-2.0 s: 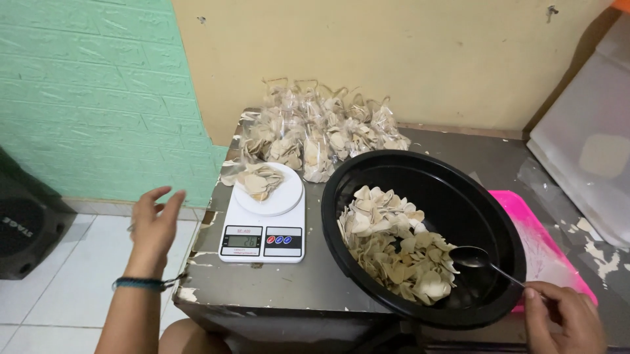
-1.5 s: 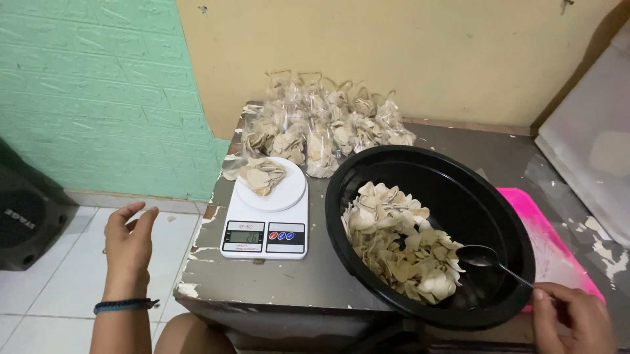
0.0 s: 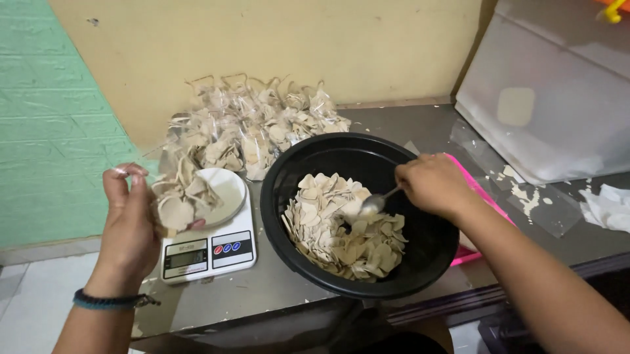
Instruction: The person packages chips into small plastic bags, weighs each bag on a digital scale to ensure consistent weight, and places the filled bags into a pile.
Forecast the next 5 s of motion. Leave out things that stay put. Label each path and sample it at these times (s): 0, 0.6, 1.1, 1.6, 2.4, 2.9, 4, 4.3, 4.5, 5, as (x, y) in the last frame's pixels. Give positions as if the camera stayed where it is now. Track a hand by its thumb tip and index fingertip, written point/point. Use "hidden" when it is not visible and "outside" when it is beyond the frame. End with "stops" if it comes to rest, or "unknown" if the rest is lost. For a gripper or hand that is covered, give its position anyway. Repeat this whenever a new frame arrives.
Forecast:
small plastic bag filled with chips: (180, 197) (296, 183) (319, 173) (319, 176) (324, 175) (331, 180) (323, 179) (255, 164) (191, 155) (193, 185)
metal spoon: (381, 199) (373, 212) (360, 222) (369, 223) (358, 228) (410, 204) (433, 168) (450, 199) (447, 210) (446, 218)
left hand: (143, 174)/(143, 173) (307, 202)/(286, 156) (336, 187)/(319, 158) (328, 193)/(310, 155) (327, 195)/(311, 159) (335, 204)/(320, 162) (315, 168)/(323, 157) (244, 158)/(249, 157) (185, 152)/(189, 153) (185, 179)/(177, 195)
right hand: (408, 183)/(406, 188) (392, 197)/(396, 201) (380, 208)/(387, 210) (391, 208)/(396, 204) (377, 217)/(375, 220) (444, 185)/(437, 195) (479, 179)/(476, 179) (491, 214)/(487, 216) (485, 225)/(482, 227) (483, 235)/(480, 233)

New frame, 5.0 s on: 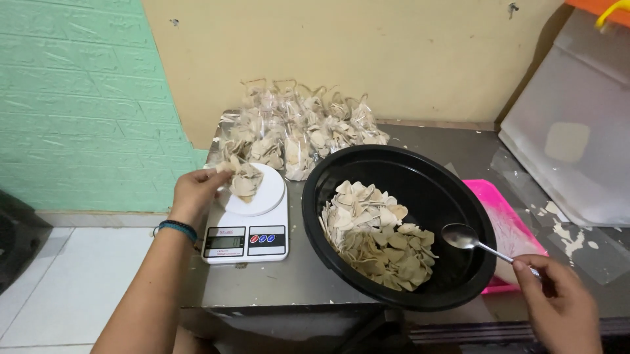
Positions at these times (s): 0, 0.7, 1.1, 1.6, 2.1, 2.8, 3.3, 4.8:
small plastic bag filled with chips: (239, 178) (239, 181) (239, 181) (238, 181) (240, 177) (301, 129) (370, 139) (390, 133)
metal spoon: (479, 244) (477, 246) (478, 244) (478, 247) (477, 248) (473, 249) (476, 297) hidden
left hand: (233, 172)/(224, 185) (175, 188)/(156, 188) (150, 194)/(137, 197) (206, 181)/(199, 201) (213, 168)/(214, 173) (292, 108)/(290, 111) (365, 134)/(367, 131) (222, 192)/(217, 183)
right hand: (519, 267)/(515, 264) (516, 270)/(514, 266) (518, 269)/(518, 267) (518, 272)/(517, 267) (518, 273)/(515, 270) (511, 269)/(507, 267) (588, 294)/(578, 293) (425, 260)/(430, 263)

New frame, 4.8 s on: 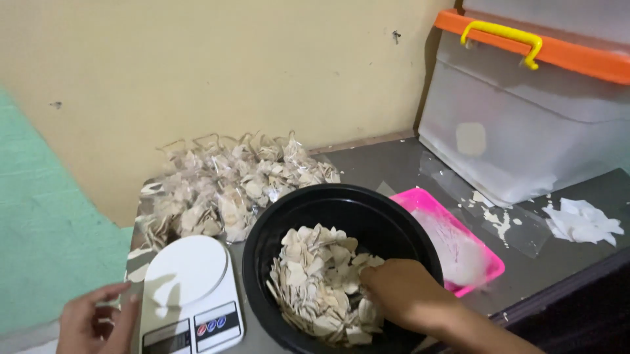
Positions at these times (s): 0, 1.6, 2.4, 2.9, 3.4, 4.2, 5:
empty clear plastic bag: hidden hidden (361, 319) outside outside outside outside
left hand: (134, 294)/(127, 285) (145, 353)/(145, 348) outside outside outside outside outside
right hand: (372, 289)/(378, 290) (431, 260)/(420, 251) (395, 309)/(386, 305) (369, 344)/(356, 340) (327, 315)/(319, 308) (352, 316)/(343, 333) (414, 292)/(399, 297)

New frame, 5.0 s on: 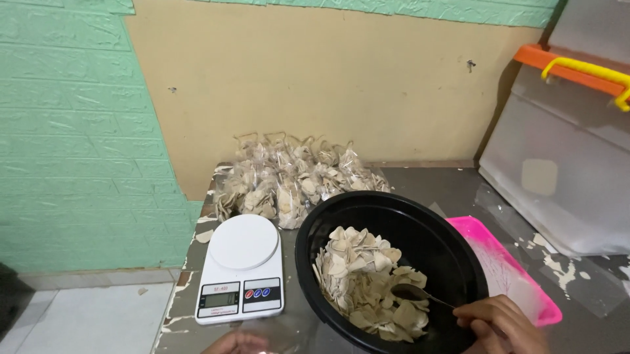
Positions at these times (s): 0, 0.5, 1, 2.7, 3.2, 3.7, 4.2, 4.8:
metal spoon: (428, 297) (423, 304) (417, 307) (420, 307) (420, 302) (372, 341) (403, 298) (404, 281)
empty clear plastic bag: (276, 339) (278, 331) (284, 335) (297, 340) (288, 308) (321, 323) (391, 315) (396, 295)
left hand: (254, 353)/(264, 341) (279, 348)/(270, 325) (288, 349)/(277, 323) outside/(291, 334) (288, 327)/(282, 296) (323, 338)/(318, 309) (388, 348)/(399, 327) (353, 244)/(358, 225)
right hand: (472, 315)/(453, 317) (467, 329)/(452, 321) (461, 330)/(448, 325) (470, 345)/(458, 343) (484, 348)/(497, 353) outside (463, 335)/(451, 319) (462, 321)/(446, 298)

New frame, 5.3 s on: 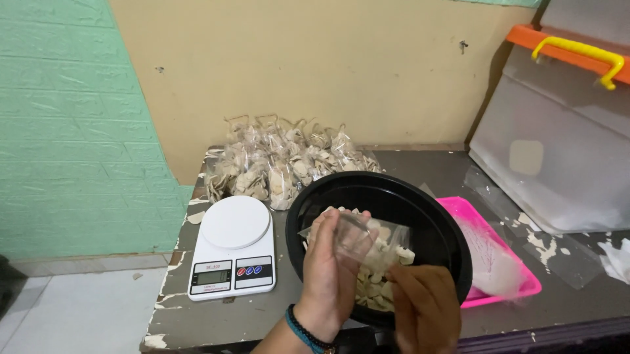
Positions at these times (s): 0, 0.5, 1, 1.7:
metal spoon: (379, 252) (400, 232) (394, 225) (393, 262)
empty clear plastic bag: (372, 241) (320, 197) (320, 202) (316, 204)
left hand: (331, 211)/(339, 214) (276, 190)/(294, 193) (276, 191)/(300, 192) (275, 197)/(299, 194)
right hand: (396, 283)/(389, 267) (434, 223)/(423, 222) (411, 219)/(407, 220) (404, 254)/(396, 264)

